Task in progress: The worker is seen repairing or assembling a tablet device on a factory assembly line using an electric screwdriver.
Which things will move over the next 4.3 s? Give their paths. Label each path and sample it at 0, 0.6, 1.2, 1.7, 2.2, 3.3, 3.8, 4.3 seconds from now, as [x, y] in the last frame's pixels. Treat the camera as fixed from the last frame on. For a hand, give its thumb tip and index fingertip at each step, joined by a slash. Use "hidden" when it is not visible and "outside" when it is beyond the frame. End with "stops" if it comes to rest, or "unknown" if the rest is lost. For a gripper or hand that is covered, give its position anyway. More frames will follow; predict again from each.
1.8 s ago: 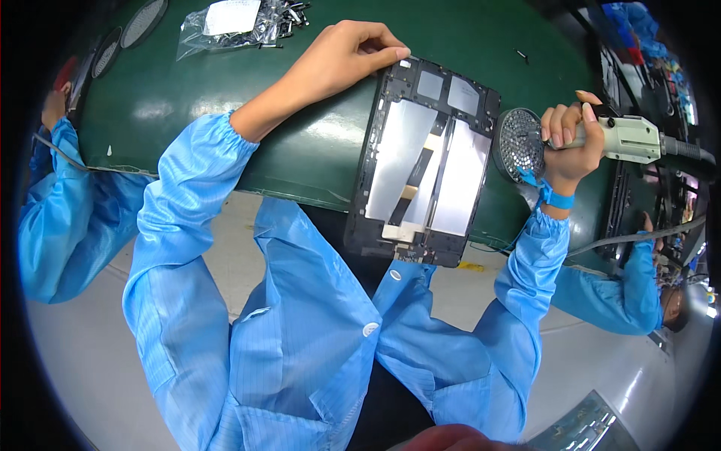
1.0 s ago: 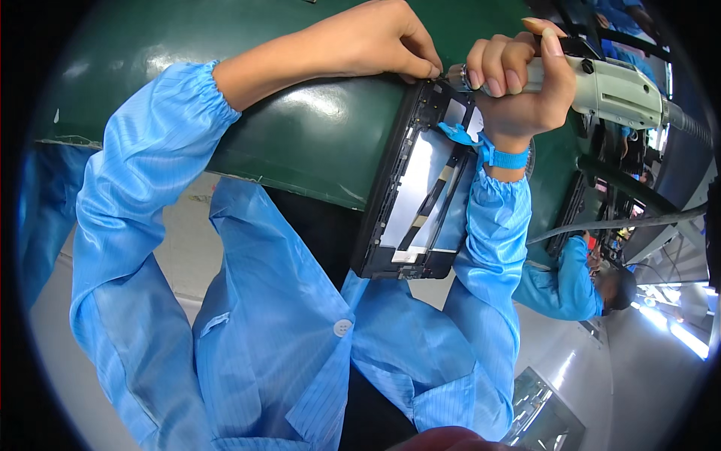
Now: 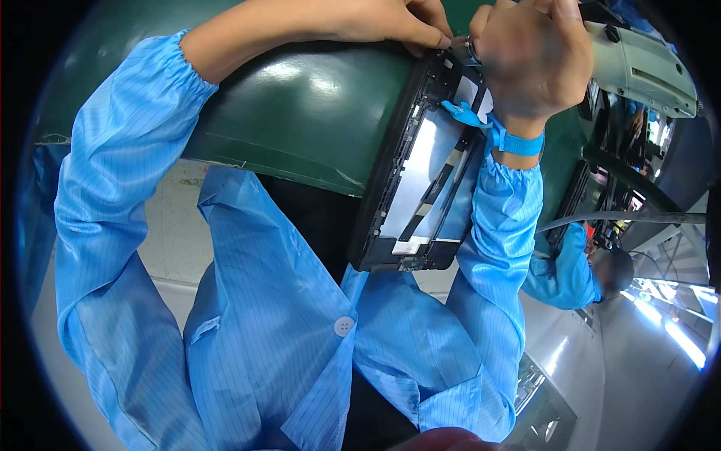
pale green electric screwdriver: [620, 63] [623, 67] [665, 136] [627, 175] [618, 175] [609, 184] stops
open black tablet chassis: [426, 163] [427, 176] [460, 136] outside outside hidden hidden hidden
left hand: [456, 45]/[446, 46] [459, 45]/[445, 39] [374, 215]/[416, 143] outside [557, 73]/[537, 37] outside unknown
right hand: [593, 12]/[561, 27] outside/[544, 24] [639, 67]/[624, 37] [617, 142]/[618, 130] [606, 149]/[607, 132] [584, 153]/[589, 127] [587, 155]/[584, 122] [606, 175]/[600, 166]

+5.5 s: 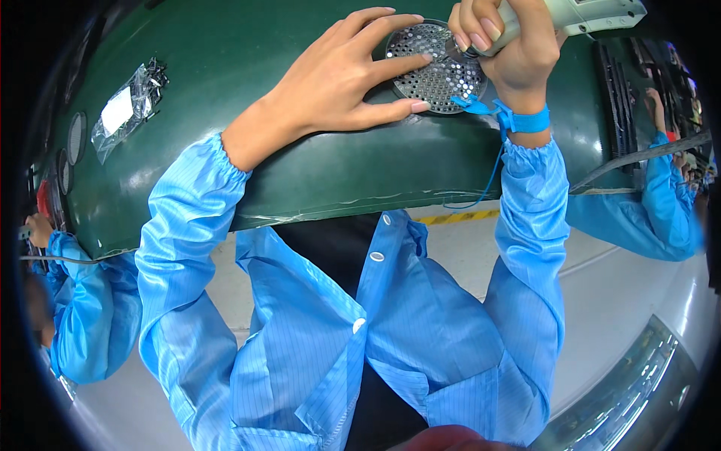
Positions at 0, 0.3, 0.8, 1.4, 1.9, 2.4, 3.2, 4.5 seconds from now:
pale green electric screwdriver: [572, 11] [573, 11] [568, 16] hidden hidden [571, 5] outside [557, 4]
left hand: [418, 103]/[423, 58] [411, 118]/[416, 76] [401, 111]/[409, 76] [400, 109]/[409, 71] [398, 109]/[410, 69] [391, 110]/[416, 73] outside [243, 125]/[221, 88]

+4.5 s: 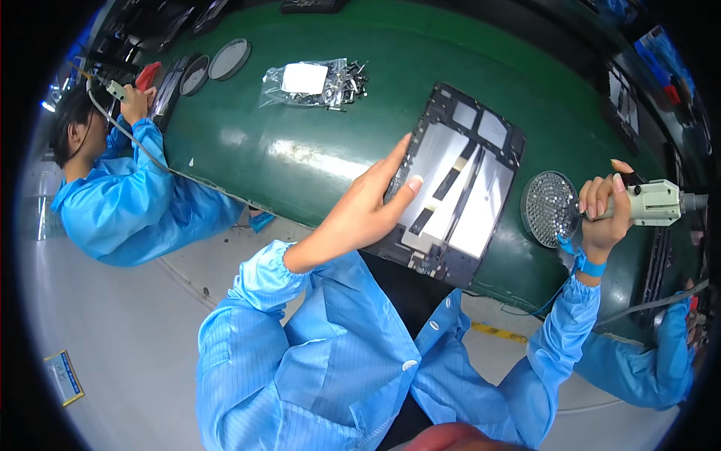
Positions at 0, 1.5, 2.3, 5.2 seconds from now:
pale green electric screwdriver: [644, 202] [645, 202] [648, 202] [550, 71]
open black tablet chassis: [451, 186] [454, 203] [455, 204] [459, 236]
left hand: [418, 179]/[407, 133] [439, 88]/[442, 76] [447, 100]/[453, 88] [455, 131]/[458, 133]
right hand: [619, 180]/[612, 157] [619, 178]/[607, 154] [619, 180]/[609, 153] [518, 54]/[482, 33]

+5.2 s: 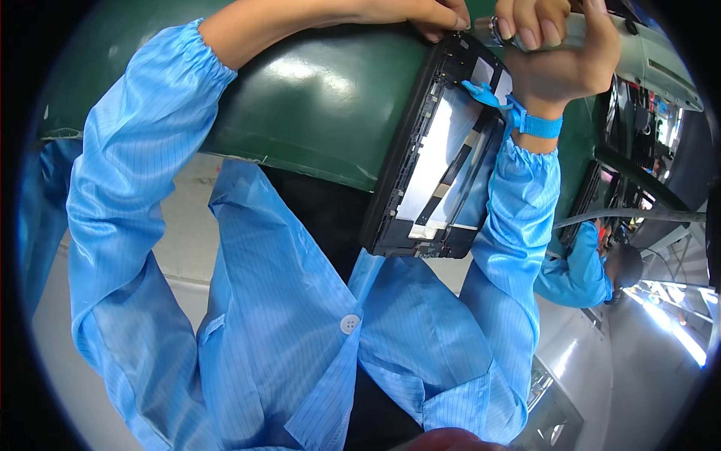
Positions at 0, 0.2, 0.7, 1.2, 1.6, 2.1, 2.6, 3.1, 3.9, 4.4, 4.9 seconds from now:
pale green electric screwdriver: [633, 51] [632, 48] [648, 70] [659, 114] [659, 113] [658, 116] [660, 111] [660, 110] [662, 114] [663, 116] [647, 76]
left hand: [467, 24]/[457, 26] [469, 27]/[459, 27] [468, 18]/[474, 6] [475, 65]/[501, 57] [474, 63]/[486, 54] [477, 63]/[480, 52] [477, 65]/[482, 54] [473, 68]/[486, 57] [471, 63]/[487, 57] [474, 64]/[489, 56] [469, 2]/[453, 0]

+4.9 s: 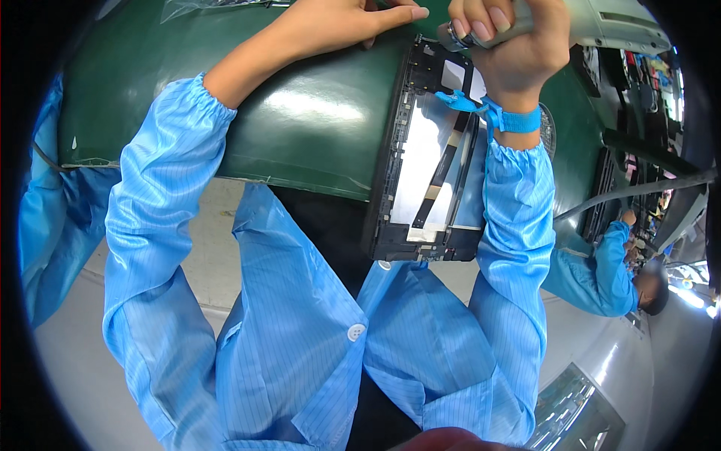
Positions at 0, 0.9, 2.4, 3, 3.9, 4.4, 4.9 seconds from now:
pale green electric screwdriver: [597, 20] [568, 8] [560, 3] outside [625, 116] [621, 140] [627, 136]
open black tablet chassis: [435, 156] [427, 158] [431, 156] [438, 159] outside outside outside
left hand: [424, 10]/[414, 13] [429, 30]/[413, 30] [427, 31]/[399, 32] [401, 225]/[405, 153] outside unknown
right hand: outside outside outside outside [602, 83]/[599, 71] [598, 109]/[596, 94] [602, 106]/[602, 89]

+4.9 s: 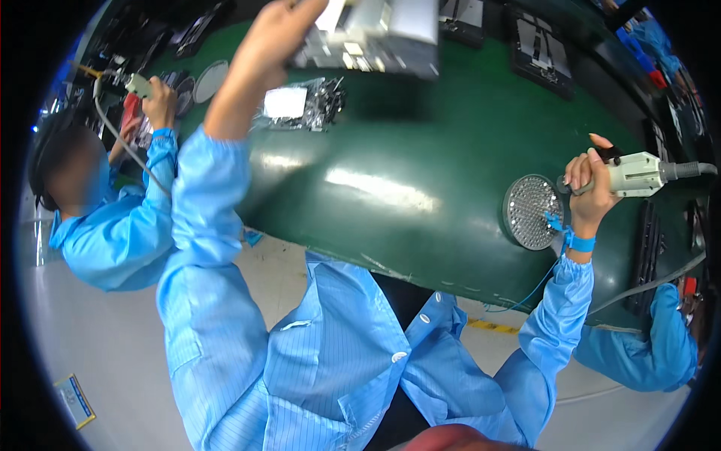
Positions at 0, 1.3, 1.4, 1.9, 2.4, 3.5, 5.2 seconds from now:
pale green electric screwdriver: [629, 175] [603, 179] [604, 182] [601, 184] [601, 185] [614, 191] [473, 67]
open black tablet chassis: [370, 25] [422, 198] [422, 198] [422, 198] [422, 198] [413, 187] [428, 233]
left hand: [342, 5]/[339, 20] [330, 54]/[325, 46] [349, 49]/[344, 49] [360, 66]/[354, 60] [363, 68]/[359, 65] [387, 89]/[388, 91] [410, 140]/[418, 141]
right hand: [595, 153]/[592, 134] [561, 155]/[551, 136] [566, 155]/[553, 138] [569, 155]/[550, 144] [570, 159]/[552, 146] [587, 168]/[570, 135] [453, 58]/[420, 53]

